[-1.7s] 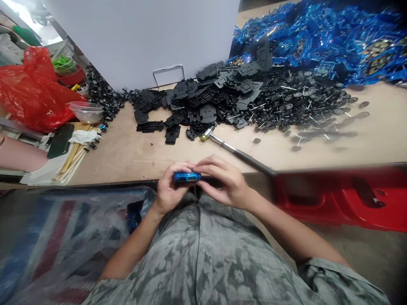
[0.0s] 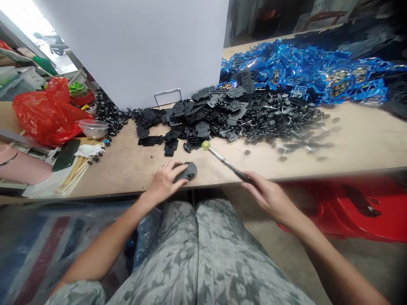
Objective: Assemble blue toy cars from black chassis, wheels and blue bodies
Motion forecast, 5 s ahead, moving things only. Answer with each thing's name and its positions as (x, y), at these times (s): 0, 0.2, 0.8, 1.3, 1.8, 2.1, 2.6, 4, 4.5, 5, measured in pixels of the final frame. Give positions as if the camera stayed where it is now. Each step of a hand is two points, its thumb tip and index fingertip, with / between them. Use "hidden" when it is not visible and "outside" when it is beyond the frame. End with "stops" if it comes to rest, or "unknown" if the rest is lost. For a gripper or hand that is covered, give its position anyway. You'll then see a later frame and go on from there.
blue toy car: (186, 173) (183, 173) (181, 172) (183, 173) (182, 174) (182, 176) (183, 176) (182, 175) (183, 175) (201, 188)
small yellow-tipped hammer: (229, 165) (226, 181) (212, 188) (212, 181) (212, 188) (219, 187) (222, 185) (215, 186) (220, 177) (235, 162)
left hand: (187, 180)/(188, 167) (185, 180)/(185, 172) (185, 180)/(180, 171) (185, 181)/(180, 170) (185, 182)/(179, 171) (184, 182)/(178, 172) (184, 183)/(178, 173) (184, 182)/(178, 172) (184, 182)/(178, 173) (206, 198)/(201, 181)
right hand: (243, 183)/(239, 176) (240, 201)/(232, 183) (233, 207)/(226, 188) (228, 198)/(220, 181) (232, 205)/(224, 188) (233, 203)/(225, 186) (235, 204)/(228, 187) (236, 207)/(224, 189) (232, 198)/(221, 182) (240, 173)/(234, 160)

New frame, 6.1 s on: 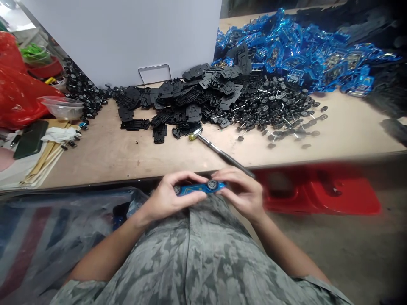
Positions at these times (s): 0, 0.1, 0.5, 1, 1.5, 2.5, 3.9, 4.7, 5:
blue toy car: (199, 187) (198, 187) (199, 186) (199, 182) (197, 184) (193, 159) (183, 132) (94, 133) (96, 125)
left hand: (206, 196)/(206, 183) (205, 195)/(205, 183) (199, 187)/(199, 178) (196, 180)/(197, 176) (191, 180)/(196, 175) (168, 133)/(178, 132) (156, 166)/(173, 146) (77, 151)/(72, 144) (116, 123)/(100, 115)
right hand: (216, 188)/(214, 181) (216, 188)/(214, 181) (210, 185)/(212, 178) (202, 190)/(205, 180) (201, 191)/(206, 181) (205, 179)/(196, 175) (192, 164)/(178, 162) (146, 179)/(129, 179) (156, 187)/(139, 186)

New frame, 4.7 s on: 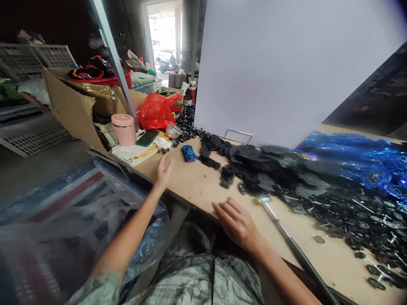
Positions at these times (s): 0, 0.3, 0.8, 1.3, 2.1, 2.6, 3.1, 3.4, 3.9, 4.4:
blue toy car: (189, 153) (188, 147) (130, 176) hidden hidden hidden hidden hidden hidden hidden
black car chassis: (209, 162) (209, 162) (209, 162) (205, 164) (234, 165) (243, 160) (209, 188) (209, 188) (213, 186) (218, 194)
black wheel and motor unit: hidden hidden hidden hidden hidden (198, 158) (199, 165) (209, 162) (236, 201) (244, 207)
left hand: (175, 158)/(171, 152) (199, 152)/(193, 142) (146, 173)/(144, 168) unknown
right hand: (217, 213)/(209, 205) (223, 227)/(213, 216) (226, 189)/(223, 185) (208, 169)/(213, 166) (235, 167)/(240, 166) (249, 168)/(251, 158) (202, 169)/(200, 169) (211, 165)/(207, 162) (239, 203)/(236, 199) (247, 208)/(245, 208)

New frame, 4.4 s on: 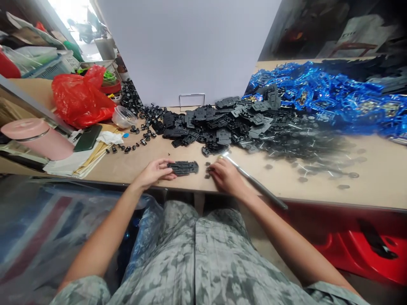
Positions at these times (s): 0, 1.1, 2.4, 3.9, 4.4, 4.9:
black car chassis: (183, 168) (191, 173) stops
black wheel and motor unit: (208, 169) (189, 169) (189, 165) (189, 169) (188, 169) (187, 166)
left hand: (176, 171)/(174, 162) (191, 169)/(193, 171) (188, 164)/(188, 166) (188, 166)/(189, 170) (187, 166)/(190, 171) (190, 168)/(190, 169)
right hand: (210, 170)/(209, 170) (195, 170)/(189, 169) (192, 170)/(190, 168) (194, 169)/(192, 169) (193, 171)/(189, 172) (191, 171)/(191, 169)

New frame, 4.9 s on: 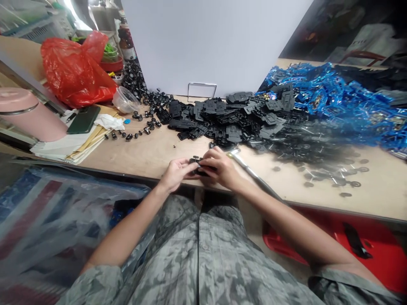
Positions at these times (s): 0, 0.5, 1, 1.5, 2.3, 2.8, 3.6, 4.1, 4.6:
black car chassis: (201, 168) (208, 169) (211, 167) (233, 177) (247, 186) (239, 186) hidden hidden hidden
black wheel and motor unit: (196, 161) (198, 161) (202, 177) (226, 187) (239, 197) (231, 196) hidden hidden hidden
metal axle with black wheels: hidden hidden hidden (303, 175) (259, 179) (254, 174) hidden hidden hidden
left hand: (200, 164)/(199, 164) (202, 166)/(198, 164) (211, 170)/(210, 161) (248, 175)/(241, 166) (260, 186)/(260, 179) (257, 175)/(250, 178) unknown
right hand: (200, 166)/(199, 165) (196, 167)/(205, 166) (255, 161)/(254, 162) (307, 179)/(296, 180) (272, 197)/(261, 194) (269, 189)/(257, 184) (370, 117)/(377, 115) (345, 114)/(354, 110) (381, 107)/(392, 103)

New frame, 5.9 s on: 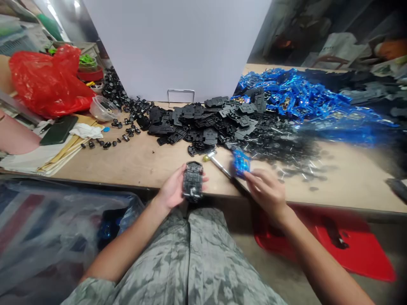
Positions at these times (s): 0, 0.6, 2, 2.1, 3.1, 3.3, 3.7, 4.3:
black car chassis: (193, 181) (188, 184) (188, 181) (187, 181) (183, 175) stops
shiny blue car body: (240, 163) (195, 179) (194, 176) (193, 176) (191, 176) stops
left hand: (186, 164)/(201, 169) (186, 162)/(202, 163) (185, 162)/(199, 164) (184, 162)/(198, 164) (194, 173)/(197, 167) stops
right hand: (247, 181)/(242, 172) (203, 204)/(197, 201) (200, 202)/(194, 200) (199, 203)/(193, 201) (197, 202)/(188, 199) (199, 202)/(189, 200) (198, 203)/(191, 202) (196, 199)/(186, 194)

